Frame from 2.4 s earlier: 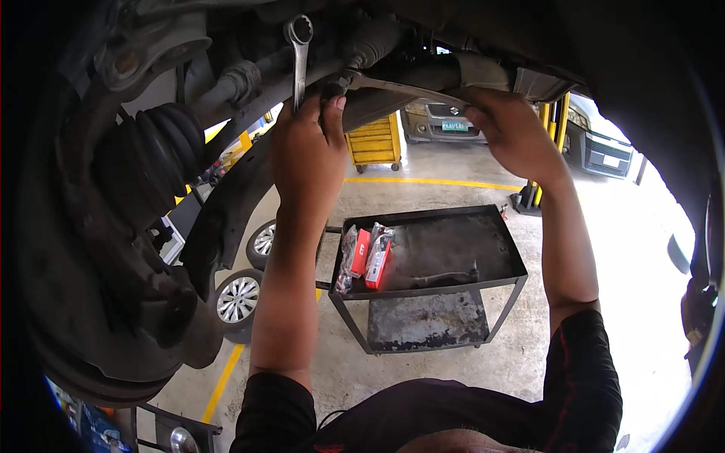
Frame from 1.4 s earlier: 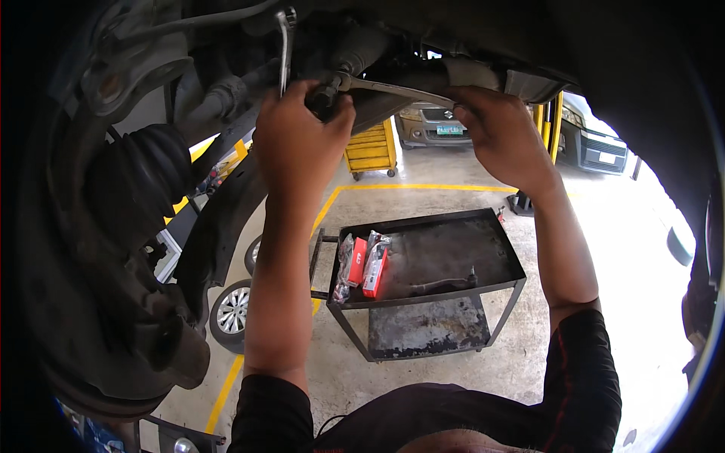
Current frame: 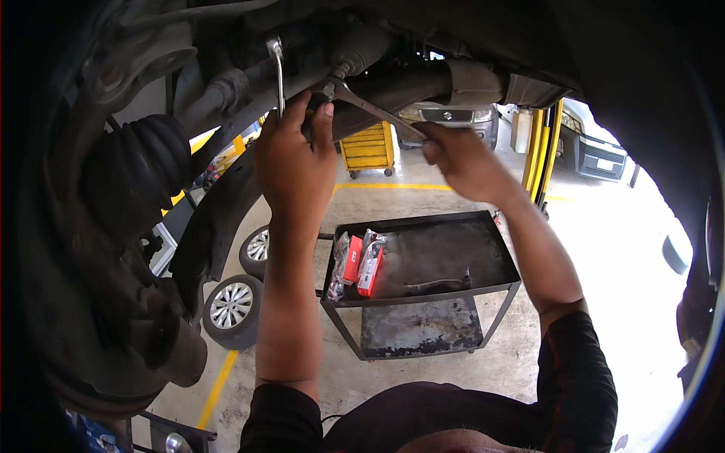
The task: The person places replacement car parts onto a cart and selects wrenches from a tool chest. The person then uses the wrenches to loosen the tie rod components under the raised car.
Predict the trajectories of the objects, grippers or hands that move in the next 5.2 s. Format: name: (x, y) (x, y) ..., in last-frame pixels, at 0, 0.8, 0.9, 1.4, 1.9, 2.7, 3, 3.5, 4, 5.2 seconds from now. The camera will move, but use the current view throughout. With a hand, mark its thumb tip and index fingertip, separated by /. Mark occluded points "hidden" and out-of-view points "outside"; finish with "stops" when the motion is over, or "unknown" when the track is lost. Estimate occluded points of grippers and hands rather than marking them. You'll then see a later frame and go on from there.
large silver combination wrench: (281, 104) outside outside outside hidden outside outside (376, 422) hidden (325, 434)
medium silver combination wrench: (391, 118) (384, 424) outside hidden hidden hidden hidden hidden hidden hidden
left hand: (328, 104)/(308, 92) outside outside outside unknown
right hand: (433, 141)/(423, 128) (388, 423)/(395, 414) (370, 451)/(373, 441) unknown

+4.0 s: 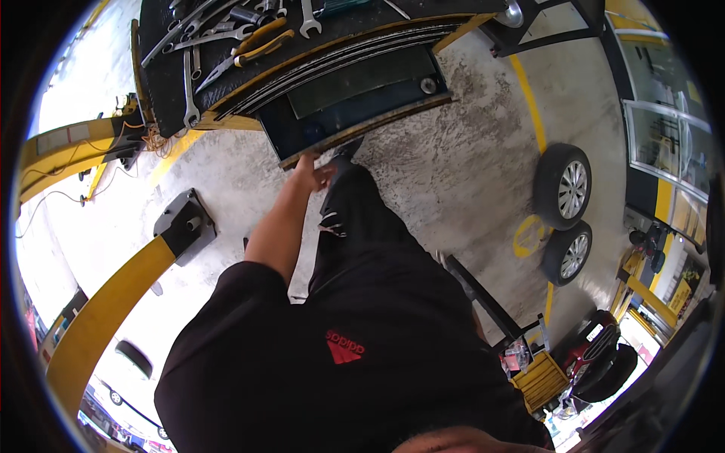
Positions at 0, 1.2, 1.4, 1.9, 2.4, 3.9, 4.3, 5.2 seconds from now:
large silver combination wrench: hidden (450, 224) (424, 186) (425, 199) (444, 229) (433, 248) (434, 259) (415, 260)
small silver combination wrench: hidden hidden hidden hidden hidden (365, 105) (365, 105) (397, 109)
left hand: (321, 147)/(330, 152) (321, 153)/(328, 155) (331, 166)/(331, 168) (332, 157)/(349, 166) (329, 130)/(337, 134) (347, 155)/(351, 159) (353, 148)/(347, 146) (349, 141)/(344, 139)
right hand: (445, 278)/(447, 282) (445, 234)/(447, 238) (428, 203)/(432, 205) (426, 213)/(429, 214) (440, 240)/(442, 244) (432, 264)/(435, 265) (435, 273)/(439, 272) (415, 277)/(417, 278)

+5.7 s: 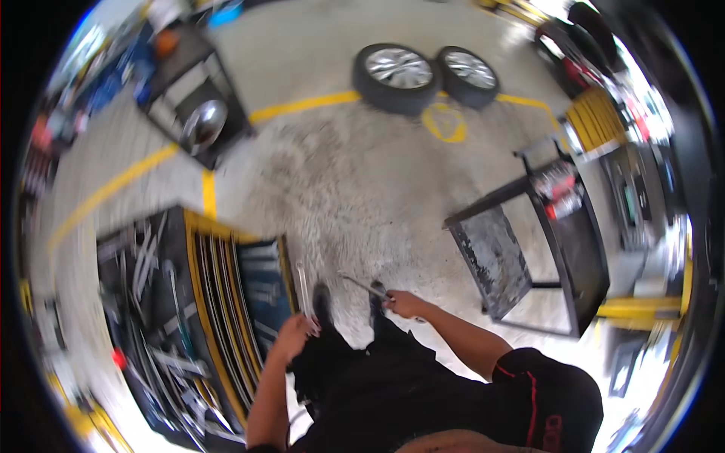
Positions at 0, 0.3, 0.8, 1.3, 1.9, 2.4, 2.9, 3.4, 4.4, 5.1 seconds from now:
large silver combination wrench: (374, 292) (334, 266) (547, 330) (602, 293) (683, 252) (686, 245) (690, 236) (690, 231) (682, 213) hidden
small silver combination wrench: (306, 297) (426, 333) outside (622, 375) (709, 263) hidden hidden hidden hidden hidden
left hand: (309, 316)/(315, 318) (344, 268)/(351, 267) (528, 332)/(526, 332) (610, 299)/(621, 269) unknown
right hand: (384, 302)/(387, 296) (343, 297)/(344, 297) (517, 352)/(527, 332) (621, 353)/(609, 348) unknown

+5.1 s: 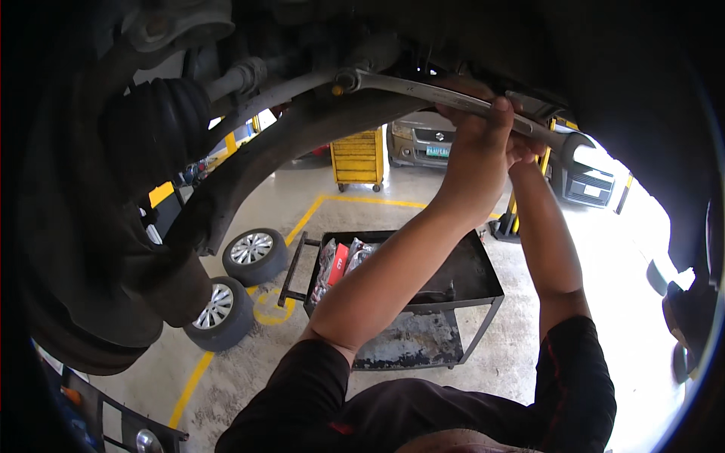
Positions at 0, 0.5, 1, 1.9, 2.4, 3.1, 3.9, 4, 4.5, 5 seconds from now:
large silver combination wrench: (470, 105) (455, 85) (459, 61) (356, 57) (363, 60) (335, 47) (373, 38) (352, 29) (363, 39) (374, 48)
small silver combination wrench: hidden hidden hidden (433, 91) (398, 52) (401, 112) (429, 110) (415, 111) (439, 78) (428, 89)
steering tie rod with lock nut: (344, 83) (318, 83) (326, 68) (360, 97) (362, 93) (361, 98) (392, 93) (370, 88) (365, 87) (359, 87)
left hand: (497, 92)/(521, 108) (446, 53)/(462, 107) (525, 52)/(477, 17) outside outside outside outside outside outside outside
right hand: (488, 106)/(458, 78) (428, 98)/(412, 81) (428, 85)/(424, 68) (459, 95)/(450, 83) (429, 21)/(445, 20) (415, 125)/(414, 125) (439, 116)/(438, 121) (432, 113)/(433, 119) (463, 85)/(465, 94) (445, 92)/(455, 98)

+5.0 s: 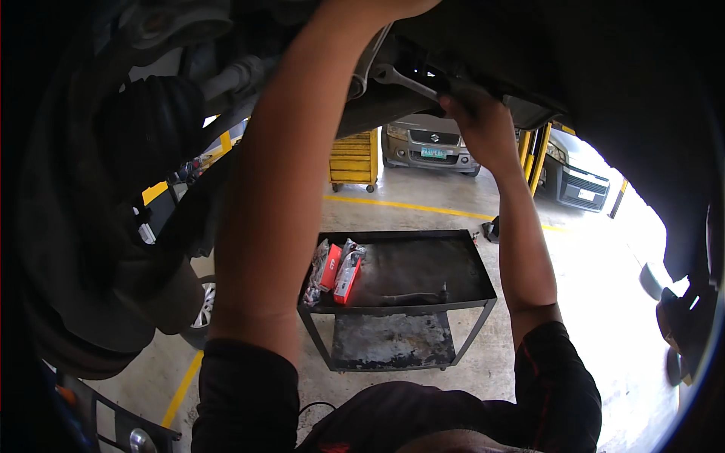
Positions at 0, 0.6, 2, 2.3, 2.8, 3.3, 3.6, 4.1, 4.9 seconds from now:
large silver combination wrench: (372, 48) (339, 59) (339, 37) (334, 35) (325, 37) (331, 307) (361, 288) (368, 290) (368, 290)
small silver combination wrench: (425, 91) (370, 46) (384, 125) (362, 123) (356, 113) (356, 110) (356, 108) (356, 104) (364, 107)
steering tie rod with lock nut: (355, 87) (331, 95) (353, 98) (338, 98) (317, 93) (317, 93) (317, 93) (317, 93) (317, 77)
right hand: (443, 94)/(452, 100) (393, 27)/(394, 8) (382, 135)/(379, 145) (357, 137)/(362, 142) (365, 118)/(365, 139) (361, 100)/(368, 110) (370, 104)/(379, 124) (363, 109)/(367, 127) (370, 120)/(372, 118)

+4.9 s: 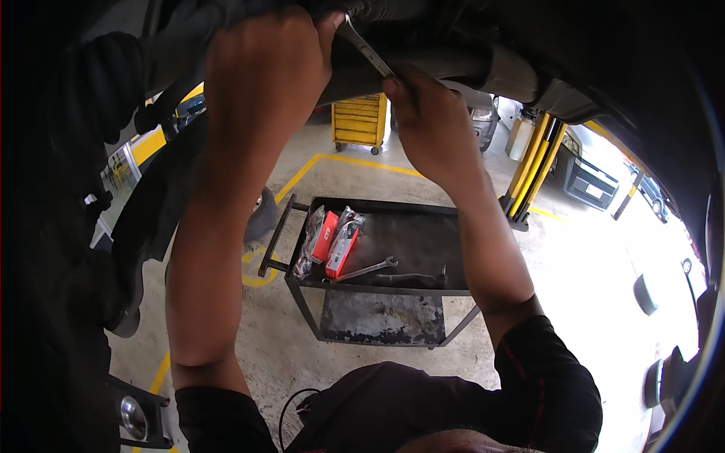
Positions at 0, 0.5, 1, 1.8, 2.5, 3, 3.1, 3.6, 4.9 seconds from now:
small silver combination wrench: (379, 65) (389, 58) (395, 56) (397, 68) (401, 56) (407, 56) (405, 55) (405, 59) (397, 64)
steering tie rod with lock nut: (323, 25) (330, 16) (332, 15) (345, 22) (339, 23) (332, 14) (328, 16) (341, 21) (345, 24)
left hand: (318, 31)/(287, 27) outside/(304, 23) (349, 7)/(306, 14) (348, 23)/(308, 19) (339, 9)/(310, 4) outside outside (326, 3)/outside (353, 22)/outside
right hand: (386, 82)/(389, 79) (397, 75)/(399, 76) (412, 72)/(417, 71) (404, 88)/(413, 67) (422, 77)/(423, 57) (427, 76)/(423, 56) (427, 77)/(422, 53) (426, 84)/(423, 59) (418, 96)/(419, 69)

